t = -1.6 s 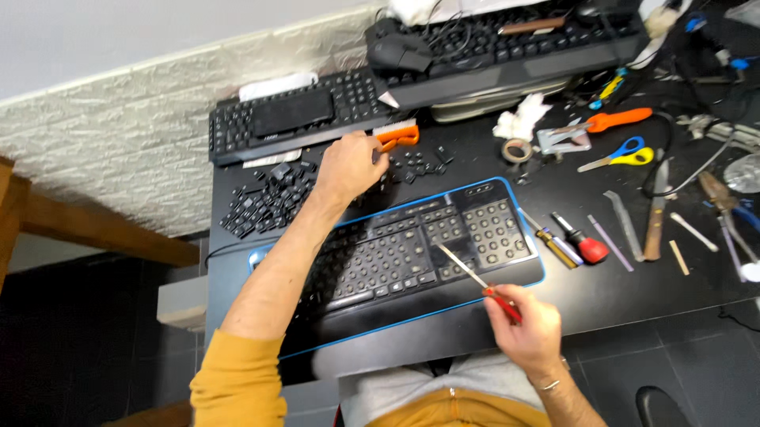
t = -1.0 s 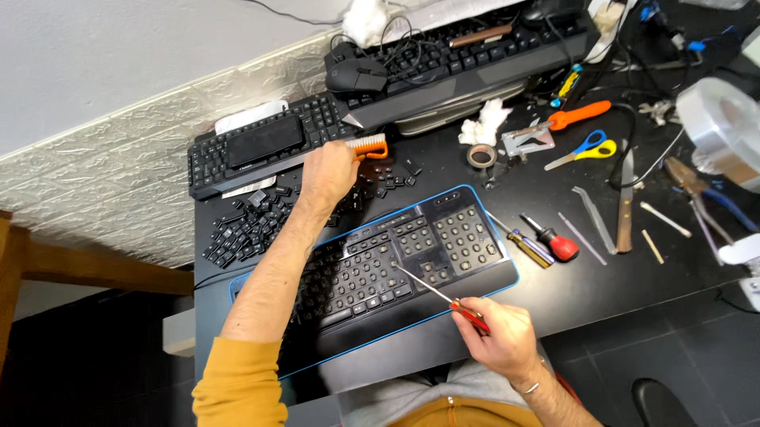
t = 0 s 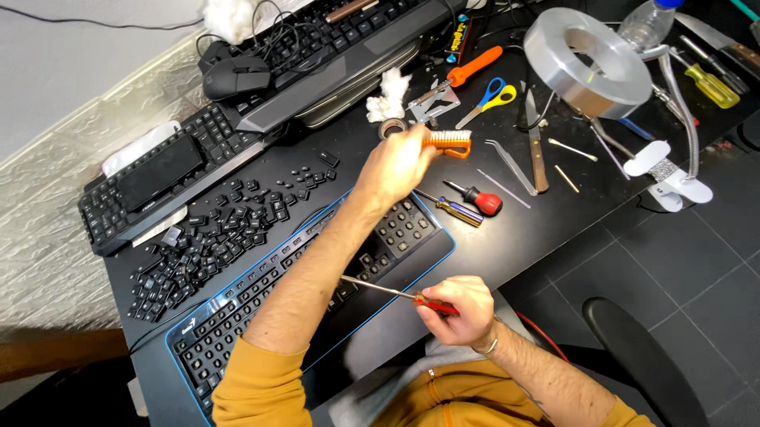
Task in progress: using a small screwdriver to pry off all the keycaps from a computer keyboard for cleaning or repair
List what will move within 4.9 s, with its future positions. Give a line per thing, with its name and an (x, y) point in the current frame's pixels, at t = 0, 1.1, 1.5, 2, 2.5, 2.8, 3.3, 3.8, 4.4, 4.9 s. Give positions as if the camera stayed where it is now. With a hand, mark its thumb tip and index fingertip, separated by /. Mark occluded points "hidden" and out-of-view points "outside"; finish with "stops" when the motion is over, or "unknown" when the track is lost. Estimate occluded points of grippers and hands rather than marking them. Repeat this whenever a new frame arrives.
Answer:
red-handled long screwdriver: (414, 298) (408, 299) (409, 299) (407, 298) (402, 292) (403, 285) (306, 379) (273, 385) (296, 378) (309, 369)
left hand: (431, 156)/(430, 148) (252, 182)/(248, 177) (271, 173)/(269, 173) (245, 168)/(248, 170) (246, 277)/(251, 282) (234, 325)/(244, 330) (244, 366)/(261, 362) (249, 365)/(257, 357) (248, 367)/(254, 345) (246, 366)/(252, 344)
right hand: (420, 307)/(420, 293) (410, 304)/(419, 296) (411, 304)/(419, 295) (410, 304)/(418, 295) (408, 295)/(410, 288) (410, 287)/(406, 279) (317, 378)/(306, 374) (282, 386)/(271, 379) (307, 383)/(302, 377) (320, 373)/(315, 363)

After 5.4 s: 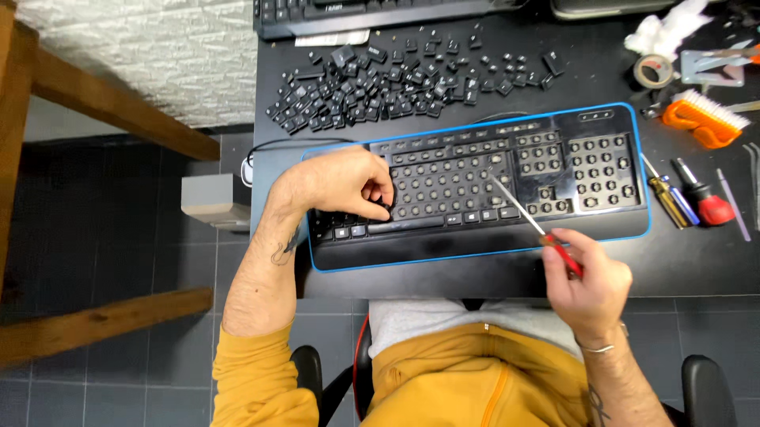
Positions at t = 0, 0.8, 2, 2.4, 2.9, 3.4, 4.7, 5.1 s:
red-handled long screwdriver: (545, 237) (558, 237) (561, 235) (556, 235) (449, 264) (406, 264) stops
left hand: (383, 218)/(384, 207) (463, 74)/(469, 68) (472, 33)/(487, 18) (322, 183)/(348, 175) (373, 263)/(362, 235) (376, 266)/(366, 239) (353, 228)/(357, 194) (353, 223)/(359, 192)
right hand: (549, 248)/(556, 234) (559, 249)/(568, 235) (564, 245)/(571, 233) (559, 249)/(572, 231) (463, 271)/(456, 259) (416, 273)/(409, 260) (419, 279)/(415, 272) (419, 278)/(415, 271)

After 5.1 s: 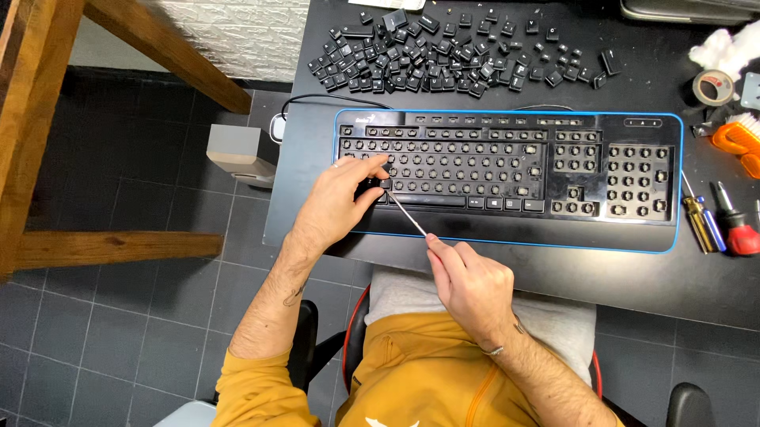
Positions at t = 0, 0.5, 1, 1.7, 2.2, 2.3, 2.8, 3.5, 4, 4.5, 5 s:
red-handled long screwdriver: (426, 237) (426, 237) (448, 242) (571, 232) (576, 237) (577, 237) (577, 235) (570, 234) (457, 243) (415, 231) (413, 230)
small black keycap: (385, 183) (384, 182) (383, 177) (497, 60) (524, 16) (522, 17) hidden hidden hidden hidden hidden
left hand: (378, 190)/(390, 159) (378, 189)/(389, 163) (377, 184)/(382, 157) (496, 75)/(508, 41) (524, 26)/outside (521, 28)/outside (519, 17)/outside (391, 140)/(398, 131) (364, 188)/(382, 192) (365, 197)/(384, 193) (377, 219)/(372, 191)
right hand: (433, 253)/(430, 246) (431, 252)/(431, 245) (453, 255)/(450, 240) (568, 245)/(573, 230) (576, 249)/(585, 234) (576, 249)/(585, 234) (578, 248)/(587, 235) (570, 247)/(579, 233) (465, 252)/(464, 240) (422, 239)/(419, 227) (419, 237)/(418, 224)

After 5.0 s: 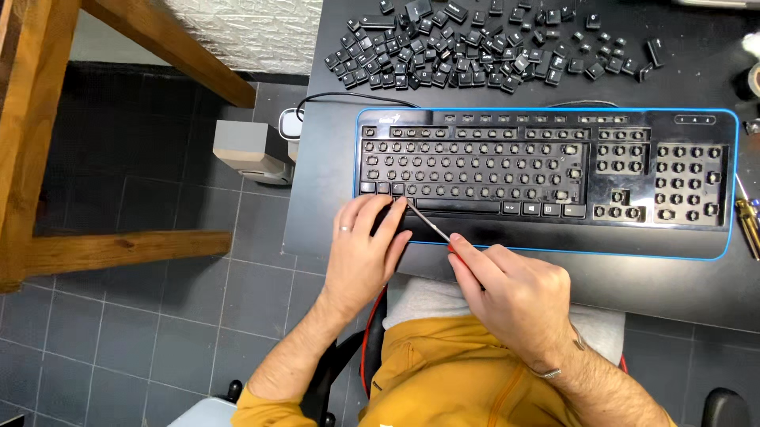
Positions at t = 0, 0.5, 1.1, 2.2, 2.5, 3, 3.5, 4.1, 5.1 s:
red-handled long screwdriver: (450, 243) (443, 239) (446, 249) (629, 242) (637, 242) (640, 243) (641, 245) (637, 245) (472, 251)
small black keycap: (398, 189) (398, 189) (397, 188) (459, 138) (554, 57) (568, 8) (561, 10) hidden hidden
left hand: (409, 230)/(403, 201) (406, 227)/(406, 205) (390, 199)/(396, 163) (454, 143)/(472, 123) (548, 67)/(573, 40) (566, 21)/outside (557, 19)/outside (440, 113)/(447, 82) (378, 200)/(381, 182)
right hand: (457, 251)/(456, 237) (448, 250)/(449, 235) (449, 263)/(452, 252) (631, 254)/(652, 240) (636, 255)/(656, 238) (640, 257)/(656, 242) (639, 258)/(656, 244) (636, 258)/(653, 243) (480, 259)/(477, 246)

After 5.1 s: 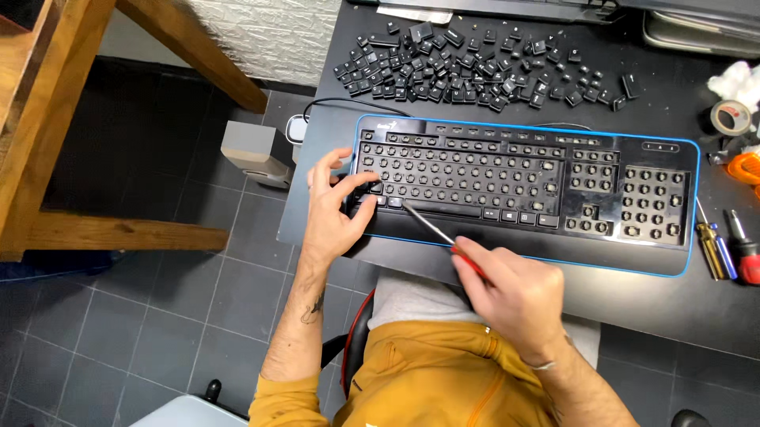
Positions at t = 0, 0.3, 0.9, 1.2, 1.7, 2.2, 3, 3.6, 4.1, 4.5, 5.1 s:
red-handled long screwdriver: (455, 247) (425, 238) (412, 234) (416, 235) (422, 240) (470, 247) (605, 259) (611, 254) stops
left hand: (373, 197)/(377, 180) (372, 195)/(376, 180) (374, 197)/(378, 178) (373, 195)/(377, 179) (372, 191)/(378, 178) (376, 192)/(377, 178) (409, 145)/(414, 132) (611, 55)/(621, 53) (603, 53)/(613, 55) (611, 53)/(616, 65) (558, 79)/(530, 119)
right hand: (461, 255)/(459, 242) (433, 249)/(429, 239) (417, 247)/(417, 233) (420, 249)/(420, 237) (426, 253)/(428, 241) (476, 259)/(477, 243) (605, 270)/(611, 257) (611, 266)/(621, 252) stops

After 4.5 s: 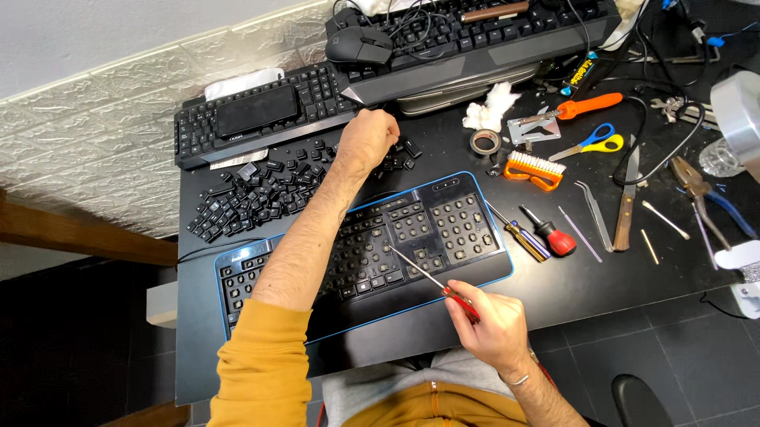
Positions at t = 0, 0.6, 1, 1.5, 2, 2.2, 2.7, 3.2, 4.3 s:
red-handled long screwdriver: (445, 289) (446, 287) (452, 284) (374, 325) (258, 361) (250, 361) (244, 361) (268, 360) (273, 362)
left hand: (387, 137)/(395, 143) (311, 197)/(314, 226) (178, 337)/(208, 323) (226, 332)/(229, 318) (235, 329)/(230, 313) (236, 330)/(230, 313) (234, 331)/(231, 314) (231, 330)/(230, 315) (227, 328)/(229, 314)
right hand: (450, 299)/(453, 285) (453, 297)/(454, 284) (458, 295)/(458, 283) (383, 333)/(385, 317) (268, 368)/(263, 361) (258, 370)/(256, 360) (248, 373)/(252, 359) (274, 373)/(276, 363) (280, 377)/(280, 367)

